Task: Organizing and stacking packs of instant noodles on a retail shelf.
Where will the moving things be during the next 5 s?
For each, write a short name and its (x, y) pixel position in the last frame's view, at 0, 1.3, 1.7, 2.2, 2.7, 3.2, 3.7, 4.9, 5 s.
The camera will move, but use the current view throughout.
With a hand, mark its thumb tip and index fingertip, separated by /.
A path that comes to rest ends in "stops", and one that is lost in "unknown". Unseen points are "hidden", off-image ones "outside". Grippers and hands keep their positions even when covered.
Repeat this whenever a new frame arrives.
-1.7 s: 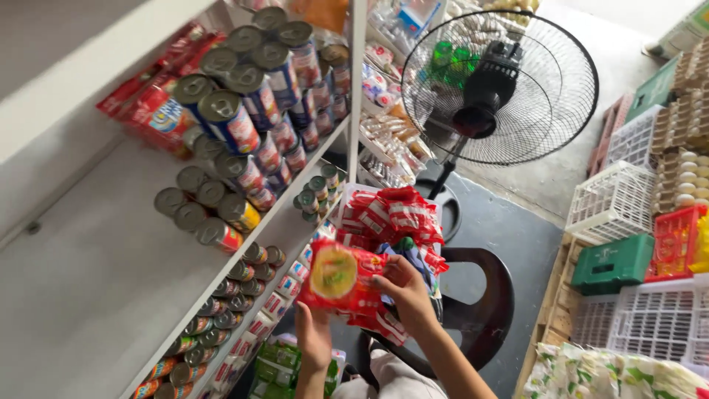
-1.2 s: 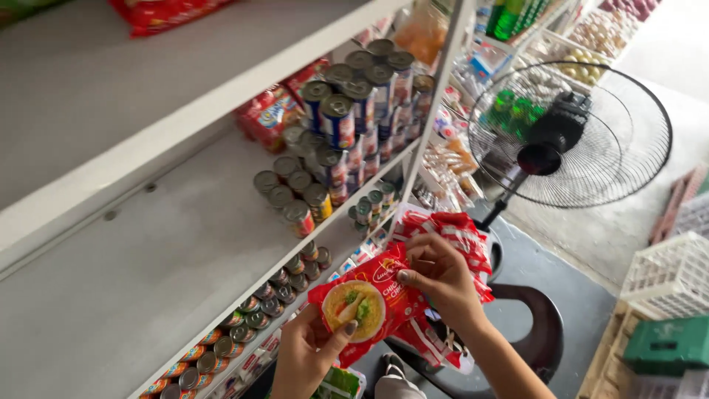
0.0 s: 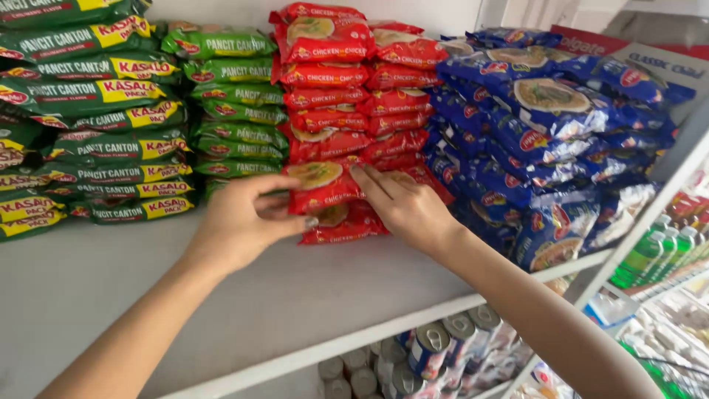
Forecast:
red chicken noodle pack: (327, 184) (331, 197) stops
left hand: (310, 222)/(302, 183) (301, 229)/(324, 189) (289, 231)/(326, 190) (304, 236)/(326, 191) (312, 240)/(329, 188) (319, 235)/(330, 185) (322, 243)/(301, 183) (326, 241)/(320, 189) (324, 241)/(320, 190)
right hand: (377, 199)/(360, 167) (407, 229)/(381, 168) (401, 225)/(376, 175) (374, 222)/(378, 174) (390, 217)/(382, 175) (372, 237)/(364, 191) (364, 241)/(364, 190) (385, 218)/(390, 172) (385, 218)/(389, 171)

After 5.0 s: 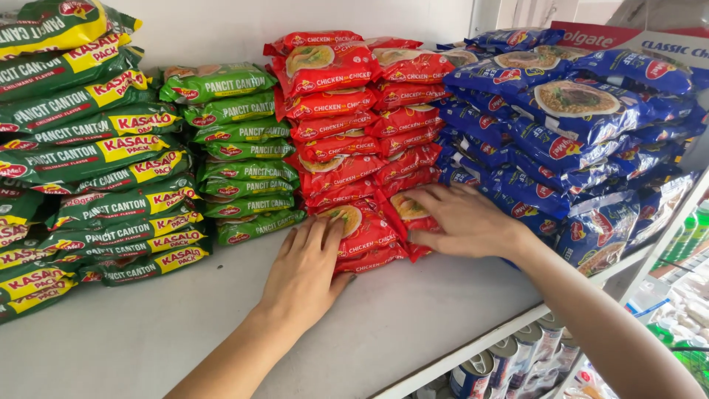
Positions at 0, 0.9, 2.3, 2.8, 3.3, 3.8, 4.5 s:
left hand: (348, 276)/(337, 222) (351, 276)/(340, 213) outside outside outside outside outside
right hand: (410, 243)/(407, 190) (420, 218)/(417, 172) outside outside outside outside outside

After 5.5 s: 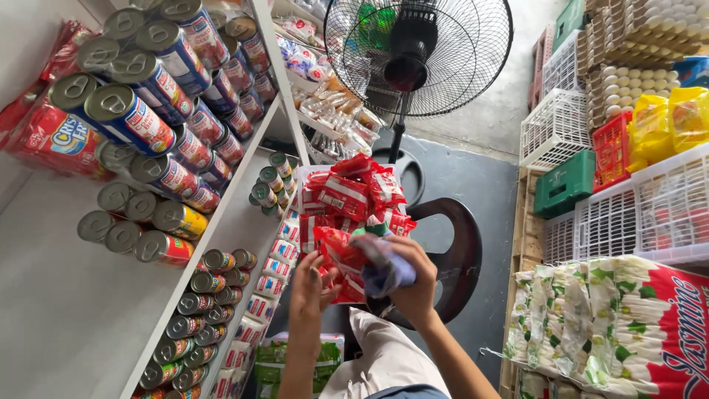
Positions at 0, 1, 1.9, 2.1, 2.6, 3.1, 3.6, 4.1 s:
red chicken noodle pack: (341, 262) (330, 258) (316, 259) (318, 260) (283, 309) outside hidden outside
blue patterned cloth: (384, 264) (347, 244) (367, 247) (365, 245) (371, 284) stops
left hand: (313, 270)/(313, 255) (327, 264)/(331, 245) (299, 262)/(298, 245) (304, 261)/(297, 245) (241, 325)/(259, 287) outside unknown
right hand: (375, 268)/(386, 247) (347, 258)/(347, 231) (352, 269)/(366, 239) (345, 270)/(364, 224) (330, 318)/(307, 302) (164, 388)/outside unknown

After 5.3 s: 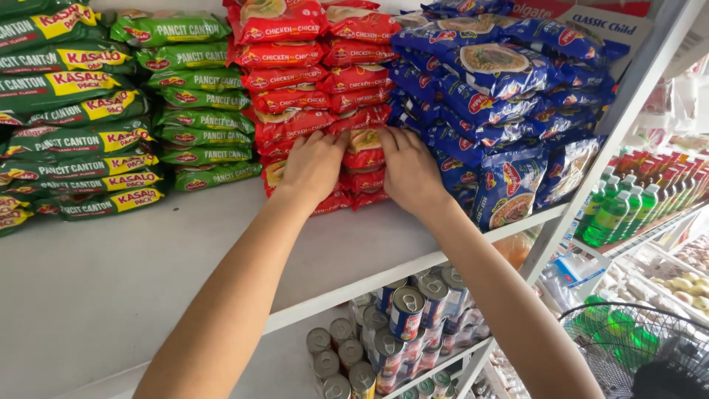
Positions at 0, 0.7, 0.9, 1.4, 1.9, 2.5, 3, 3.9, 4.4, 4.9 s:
left hand: (331, 157)/(344, 129) (324, 161)/(327, 146) (326, 162)/(330, 148) (432, 290)/(436, 269) outside outside outside outside outside outside
right hand: (393, 166)/(382, 129) (397, 172)/(371, 126) (412, 184)/(389, 142) (496, 311)/(469, 278) outside outside outside outside outside outside

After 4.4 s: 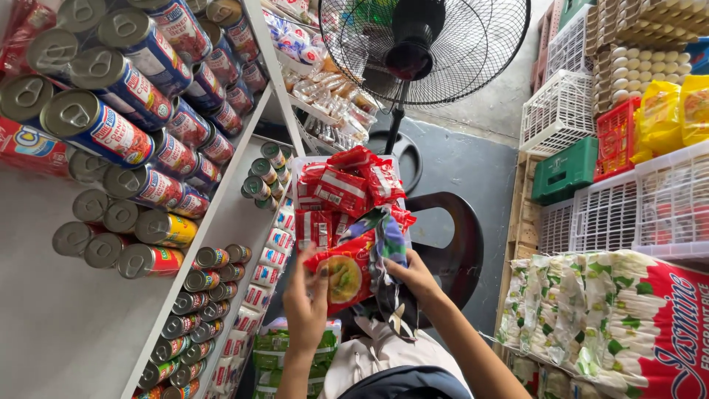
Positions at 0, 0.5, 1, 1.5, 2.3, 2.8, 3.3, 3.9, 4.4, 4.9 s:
red chicken noodle pack: (341, 275) (328, 246) (318, 271) (350, 296) (332, 284) (323, 286) (241, 392) outside hidden hidden
blue patterned cloth: (385, 253) (362, 282) (352, 274) (358, 247) (374, 234) (366, 267) (366, 267) (366, 267) hidden hidden
left hand: (325, 271)/(324, 251) (329, 274)/(329, 251) (346, 287)/(359, 267) (340, 294)/(357, 278) (280, 292)/(322, 269) (329, 316)/(313, 267) outside outside unknown
right hand: (384, 265)/(378, 257) (374, 300)/(368, 277) (352, 311)/(341, 269) (356, 241)/(352, 236) (370, 247)/(374, 224) (366, 227)/(339, 229) outside/(236, 338) outside unknown

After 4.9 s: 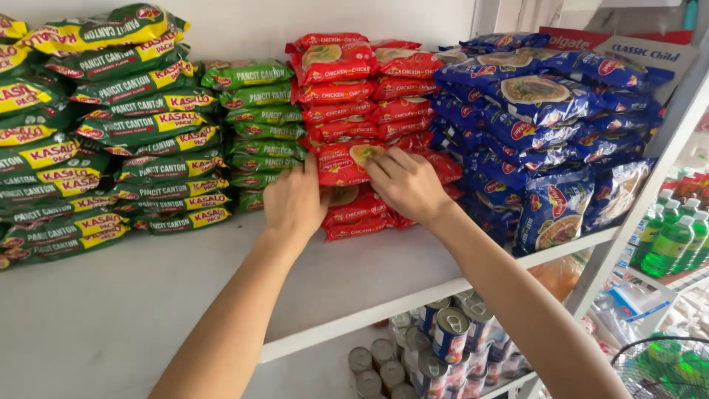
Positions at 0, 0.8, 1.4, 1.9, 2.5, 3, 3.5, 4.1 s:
red chicken noodle pack: (350, 163) (343, 182) (345, 182) (346, 170) (358, 169) (360, 184) (356, 170) (357, 169)
left hand: (333, 192)/(310, 157) (324, 217)/(315, 188) (316, 205)/(329, 164) (334, 188)/(330, 153) (352, 191)/(345, 154) (343, 157)/(340, 177) (350, 179)/(341, 156) (353, 176)/(343, 153)
right hand: (376, 178)/(369, 163) (367, 205)/(346, 169) (355, 203)/(346, 172) (357, 187)/(354, 148) (363, 189)/(369, 148) (369, 177)/(387, 129) (370, 181)/(379, 135) (366, 191)/(368, 148)

